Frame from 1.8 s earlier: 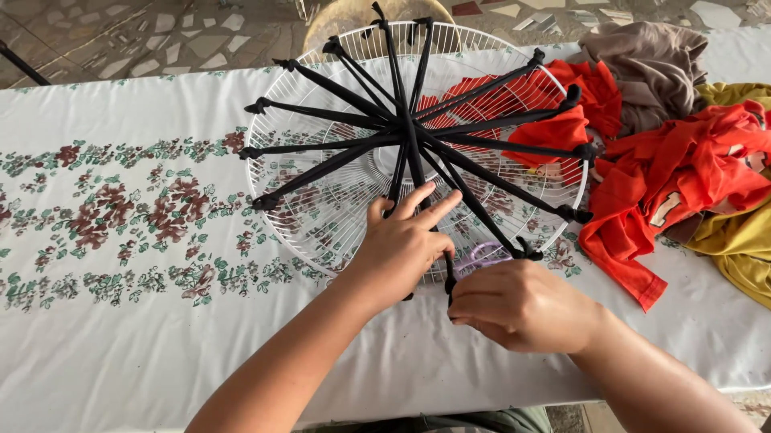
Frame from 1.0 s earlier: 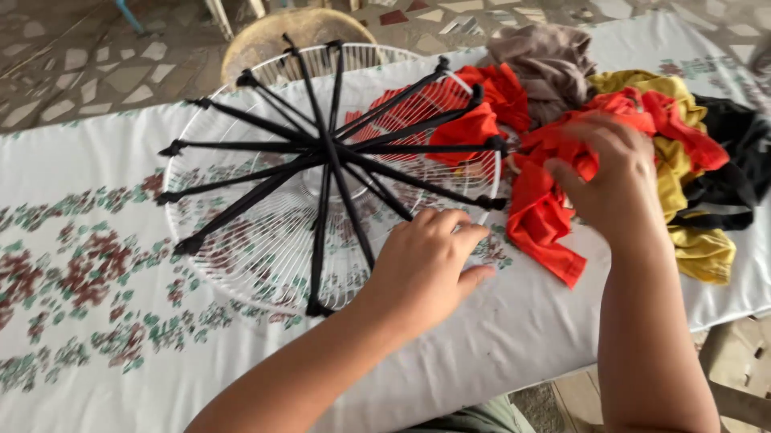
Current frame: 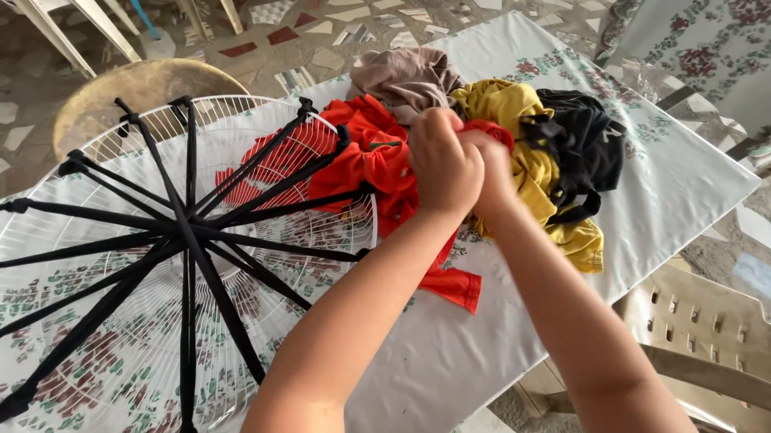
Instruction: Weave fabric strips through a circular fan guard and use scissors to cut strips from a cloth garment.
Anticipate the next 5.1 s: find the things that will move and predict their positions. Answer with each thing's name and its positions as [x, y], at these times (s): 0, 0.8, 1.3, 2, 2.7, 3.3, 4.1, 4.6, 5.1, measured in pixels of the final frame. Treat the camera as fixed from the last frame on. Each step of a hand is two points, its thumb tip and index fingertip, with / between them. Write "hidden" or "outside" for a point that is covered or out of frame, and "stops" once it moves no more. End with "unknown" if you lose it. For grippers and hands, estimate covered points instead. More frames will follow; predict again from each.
black printed T-shirt: [584, 142] [584, 142] [584, 142] [571, 121] [366, 73] [149, 136] [175, 182] [84, 248] [362, 180]
red garment: [385, 168] [375, 170] [375, 170] [376, 159] [406, 218] [433, 146] [346, 244] stops
mustard yellow garment: [530, 168] [530, 168] [530, 168] [530, 168] [530, 168] [557, 126] [336, 324] stops
long black fabric strip: [566, 192] [484, 114] [405, 202] [439, 155] [428, 212] [535, 127] [493, 182] stops
left hand: [460, 145]/[458, 122] [520, 128]/[528, 122] [357, 75]/[376, 66] [459, 179]/[427, 157] [404, 114]/[377, 117] [252, 135]/[257, 130] outside [176, 210]/[180, 256] [276, 227]/[295, 191]
right hand: [453, 161]/[442, 152] [555, 89]/[509, 26] [515, 153]/[550, 120] [565, 139]/[596, 103] [421, 125]/[500, 9] [506, 173]/[496, 145] [368, 16]/[374, 47] [242, 242]/[191, 139] [392, 68]/[393, 56]

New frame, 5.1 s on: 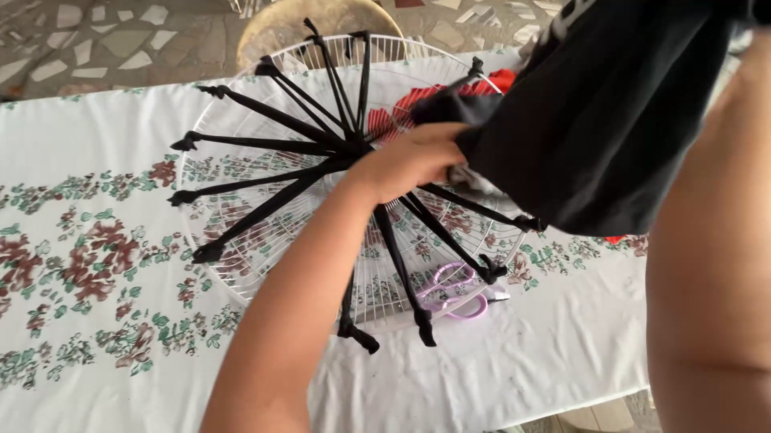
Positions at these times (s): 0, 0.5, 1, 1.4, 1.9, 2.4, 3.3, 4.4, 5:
black printed T-shirt: [590, 126] [484, 119] [470, 84] [468, 110] [478, 119] [470, 129] [474, 133] [530, 135] [445, 96]
purple-handled scissors: [431, 295] [431, 295] [431, 295] [431, 295] [431, 295] [433, 301] [578, 315] [745, 140] [595, 98]
left hand: [474, 155]/[493, 129] [426, 126]/[435, 114] outside [352, 86]/[365, 85] [371, 90]/[358, 139] [343, 77]/[399, 99] [375, 162]/[395, 150] [438, 169]/[472, 132] [335, 114]/[358, 102]
right hand: [606, 36]/[606, 25] [495, 190]/[496, 135] [651, 32]/[652, 14] [499, 173]/[493, 140] [487, 314]/[451, 289] [461, 333]/[450, 295] [632, 342]/[616, 318] [616, 211]/[616, 175] [529, 166]/[537, 129]

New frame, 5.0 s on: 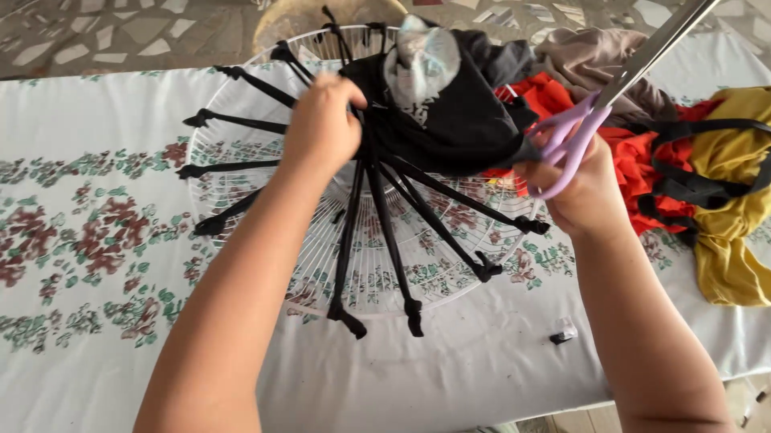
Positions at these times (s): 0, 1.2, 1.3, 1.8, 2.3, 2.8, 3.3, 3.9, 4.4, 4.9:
black printed T-shirt: [446, 102] [422, 113] [426, 117] [416, 130] [410, 136] [410, 129] [407, 136] [413, 129] [412, 120] [411, 116]
purple-handled scissors: [596, 108] [499, 157] [477, 153] [427, 150] [475, 63] [377, 208] [366, 216] [369, 228] [375, 220] [401, 225]
left hand: [336, 117]/[359, 106] [315, 29]/[314, 30] [320, 61]/[314, 52] [383, 174]/[374, 178] [341, 133]/[340, 145] [344, 170]/[331, 154] [349, 255]/[344, 209] [362, 239]/[345, 218] [375, 264]/[360, 236] [395, 249]/[360, 223]
right hand: [529, 174]/[538, 138] [460, 235]/[468, 206] [444, 230]/[453, 206] [423, 225]/[427, 197] [460, 116]/[479, 109] [408, 254]/[410, 208] [391, 241]/[400, 219] [386, 260]/[396, 232] [388, 252]/[403, 225] [390, 248]/[408, 229]

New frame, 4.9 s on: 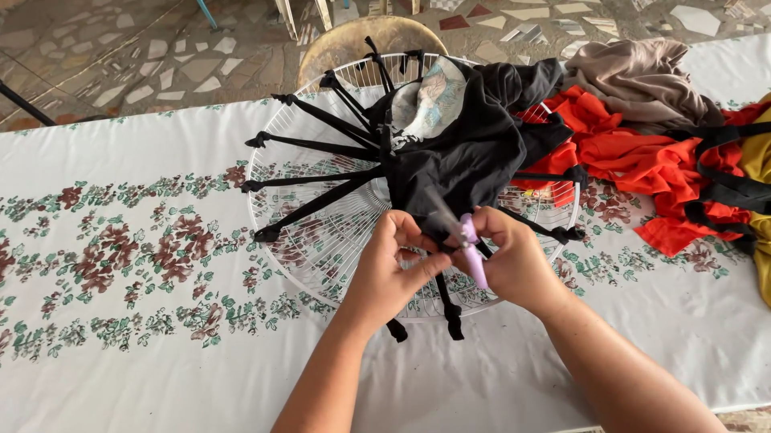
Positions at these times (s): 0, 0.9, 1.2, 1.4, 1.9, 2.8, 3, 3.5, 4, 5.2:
black printed T-shirt: [464, 135] [462, 142] [459, 145] [453, 149] [466, 141] [466, 123] [467, 127] [465, 125] [460, 127] [459, 136]
purple-handled scissors: [464, 237] [497, 226] [504, 232] [495, 243] [463, 244] [469, 248] [467, 246] [462, 260] [468, 269] [466, 290]
left hand: [452, 261]/[417, 236] [440, 247]/[432, 255] [423, 245]/[424, 248] [420, 224]/[436, 244] [414, 190]/[413, 200] [387, 113]/[395, 103] [407, 145]/[410, 132] [410, 199]/[403, 161] [401, 193]/[398, 157] [422, 236]/[405, 174]
right hand: [444, 260]/[460, 242] [452, 262]/[472, 237] [461, 260]/[479, 238] [458, 269]/[473, 244] [446, 269]/[465, 245] [496, 276]/[467, 312] [492, 268]/[466, 306] [486, 280]/[473, 321] [488, 296]/[479, 330] [486, 319]/[479, 354]

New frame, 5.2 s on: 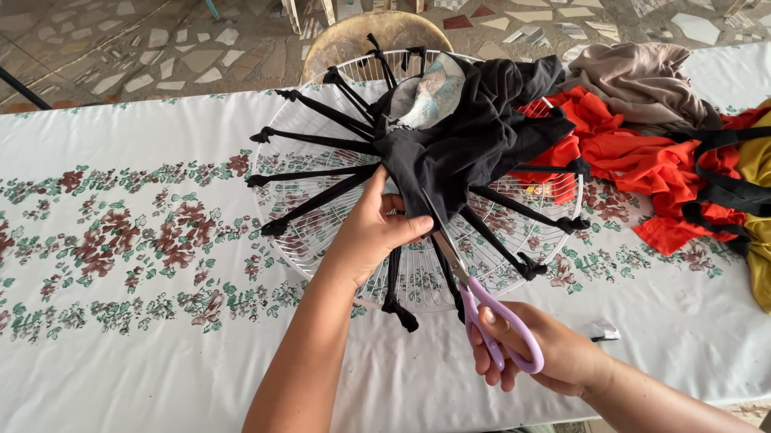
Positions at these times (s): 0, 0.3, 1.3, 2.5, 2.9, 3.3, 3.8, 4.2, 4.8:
black printed T-shirt: [464, 126] [462, 126] [455, 127] [479, 112] [469, 125] stops
purple-handled scissors: [466, 280] [465, 277] [486, 164] [451, 147] [499, 227] [494, 248] [489, 247] [476, 242] [479, 252]
left hand: [425, 225]/[408, 164] [423, 228]/[400, 164] [451, 236]/[432, 177] [470, 226]/[456, 248] [400, 126]/[430, 134] [420, 154]/[446, 142] [430, 171]/[450, 147] [439, 190]/[456, 162] [447, 190]/[442, 147]
right hand: [485, 308]/[478, 344] [487, 306]/[480, 341] [444, 232]/[469, 203] [446, 193]/[467, 173] [517, 258]/[513, 280] [519, 281]/[512, 306] [515, 284]/[503, 310] [494, 281]/[475, 299] [486, 288]/[478, 306]

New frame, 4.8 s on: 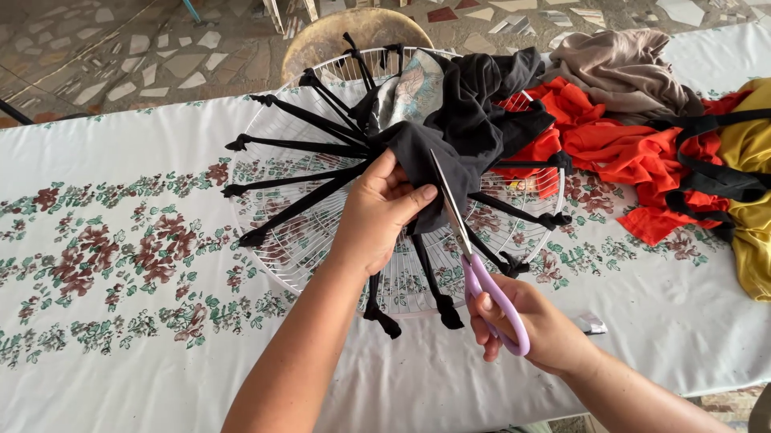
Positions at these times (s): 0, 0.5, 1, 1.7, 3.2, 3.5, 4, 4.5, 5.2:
purple-handled scissors: [469, 256] [475, 250] [473, 261] [470, 259] [460, 251] [464, 248] [468, 244] [466, 246] [464, 233]
left hand: [432, 196]/[426, 151] [452, 228]/[446, 174] [396, 138]/[418, 143] [432, 201]/[407, 135] [402, 150]/[414, 139] [428, 178]/[424, 153] [418, 188]/[419, 161] [430, 197]/[427, 163] [444, 223]/[434, 145]
right hand: [476, 294]/[470, 311] [490, 287]/[472, 305] [478, 302]/[483, 319] [479, 301]/[471, 313] [470, 285]/[468, 312] [475, 280]/[469, 309] [479, 277]/[482, 305] [473, 284]/[478, 306] [476, 265]/[471, 295]

